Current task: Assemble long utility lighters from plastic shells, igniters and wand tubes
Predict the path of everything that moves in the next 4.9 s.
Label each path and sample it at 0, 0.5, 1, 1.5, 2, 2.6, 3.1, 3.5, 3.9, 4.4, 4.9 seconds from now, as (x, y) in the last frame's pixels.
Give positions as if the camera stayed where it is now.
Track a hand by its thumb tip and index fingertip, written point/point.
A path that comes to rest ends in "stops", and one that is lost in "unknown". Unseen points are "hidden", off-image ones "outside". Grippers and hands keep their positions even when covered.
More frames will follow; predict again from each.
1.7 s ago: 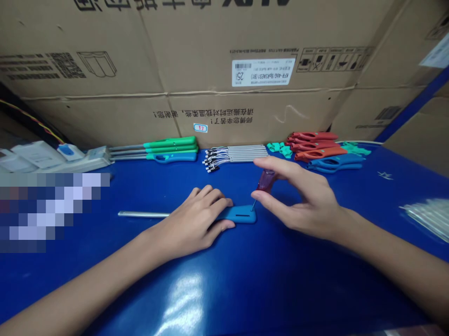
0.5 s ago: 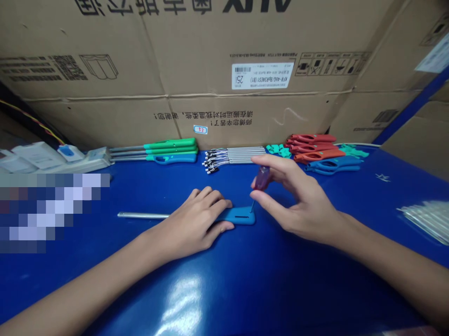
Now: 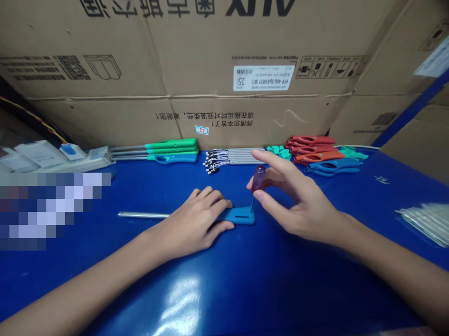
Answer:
blue utility lighter with metal wand: (229, 216) (229, 216) (229, 216) (229, 216) (229, 216) (229, 216) (229, 216) (229, 216) (229, 216) (223, 219) (209, 210)
small purple-handled screwdriver: (257, 183) (259, 184) (257, 185) (260, 184) (259, 183) (260, 181) (260, 183) (262, 184) (261, 186) (265, 183) (280, 169)
left hand: (233, 224)/(232, 209) (233, 225)/(232, 209) (233, 225)/(232, 209) (233, 225)/(232, 208) (233, 225)/(232, 208) (233, 224)/(232, 208) (233, 225)/(232, 208) (234, 224)/(232, 208) (234, 225)/(233, 208) (224, 245)/(234, 209) (202, 213)/(202, 207)
right hand: (260, 193)/(249, 155) (260, 195)/(249, 165) (257, 197)/(249, 160) (256, 196)/(252, 164) (257, 196)/(252, 163) (260, 193)/(255, 163) (260, 194)/(256, 161) (259, 193)/(255, 161) (255, 197)/(249, 168) (260, 191)/(261, 162) (270, 177)/(273, 152)

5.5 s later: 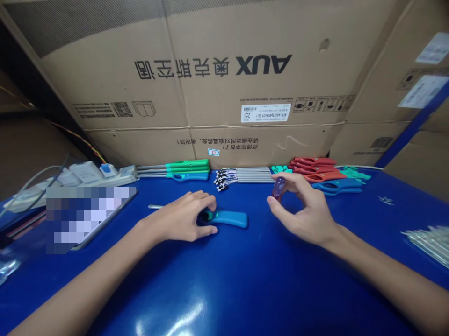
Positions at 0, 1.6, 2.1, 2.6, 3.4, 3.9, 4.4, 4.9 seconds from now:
blue utility lighter with metal wand: (217, 217) (185, 173) stops
small purple-handled screwdriver: (277, 192) (276, 192) (275, 193) (274, 193) (351, 157) (340, 175) (337, 178) (334, 181)
left hand: (215, 227)/(212, 215) (184, 180)/(183, 172) unknown
right hand: (271, 198)/(271, 179) (271, 200)/(270, 181) (269, 201)/(268, 181) (267, 200)/(269, 183) (337, 157)/(347, 162) (331, 164)/(332, 165) unknown

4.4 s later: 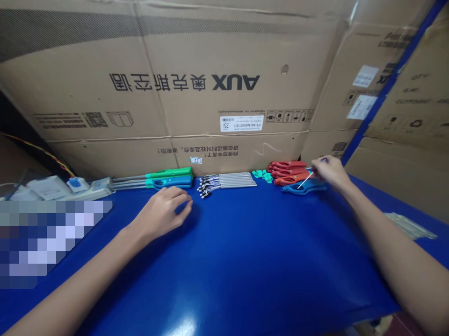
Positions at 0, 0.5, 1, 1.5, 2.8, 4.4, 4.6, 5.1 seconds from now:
small purple-handled screwdriver: (305, 179) (302, 182) (301, 186) (264, 196) (193, 177) (216, 246) (220, 233) (244, 197)
blue plastic lighter shell half: (303, 190) (301, 190) (302, 192) (234, 211) (204, 218) (247, 239) stops
blue plastic lighter shell half: (303, 188) (301, 188) (302, 189) (233, 207) (209, 213) (256, 231) (263, 230) (248, 228)
left hand: (191, 202)/(190, 203) (192, 204)/(192, 206) (194, 206)/(194, 210) (215, 239)/(218, 206) (229, 231)/(213, 213) unknown

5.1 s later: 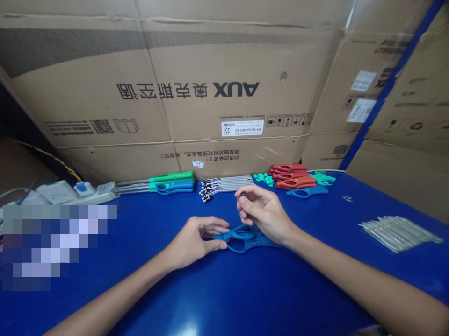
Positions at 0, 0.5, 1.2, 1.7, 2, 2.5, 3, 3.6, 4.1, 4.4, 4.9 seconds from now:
small purple-handled screwdriver: (245, 201) (254, 194) (249, 203) (252, 196) (249, 203) (249, 200) (249, 205) (250, 201) (252, 204) (255, 196) (254, 217)
blue plastic lighter shell half: (248, 243) (247, 245) (248, 247) (249, 248) (246, 245) (253, 255) (254, 256) (257, 261) (248, 251) stops
blue plastic lighter shell half: (250, 231) (250, 226) (226, 228) (232, 222) (245, 223) (233, 224) (235, 223) (235, 228) (232, 223) (241, 224) (243, 225)
left hand: (230, 248)/(229, 228) (226, 255)/(231, 233) (227, 257)/(230, 237) (227, 260)/(231, 242) (225, 256)/(227, 242) (230, 264)/(232, 248) (229, 265)/(234, 249) (228, 272)/(232, 261) (225, 264)/(225, 256) (222, 262)/(222, 253) (216, 257)/(225, 250)
right hand: (238, 200)/(237, 197) (245, 190)/(246, 188) (246, 191)/(254, 192) (241, 194)/(247, 197) (237, 199)/(242, 201) (237, 198)/(245, 199) (236, 201)/(243, 203) (236, 201)/(244, 203) (239, 204)/(244, 205) (243, 197)/(246, 197) (248, 232)/(246, 219)

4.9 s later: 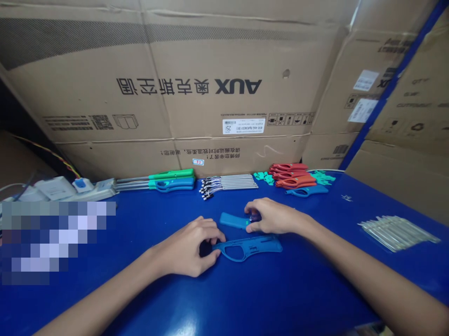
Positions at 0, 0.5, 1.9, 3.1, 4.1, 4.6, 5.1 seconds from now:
small purple-handled screwdriver: (254, 216) (254, 210) (248, 227) (250, 234) (243, 232) (252, 229) (251, 228)
blue plastic lighter shell half: (249, 247) (250, 248) (250, 253) (244, 248) (237, 249) (239, 246) (239, 245)
blue plastic lighter shell half: (243, 223) (239, 215) (239, 233) (239, 235) (233, 233) stops
left hand: (216, 255)/(225, 248) (218, 251)/(214, 250) (217, 249)/(224, 241) (215, 238)/(216, 244) (217, 238)/(219, 239) (215, 238)/(215, 244) (215, 237)/(212, 242)
right hand: (248, 230)/(246, 218) (248, 214)/(244, 214) (238, 237)/(231, 236) (248, 242)/(246, 245) (237, 236)/(233, 241) (251, 238)/(246, 240) (252, 237)/(246, 240)

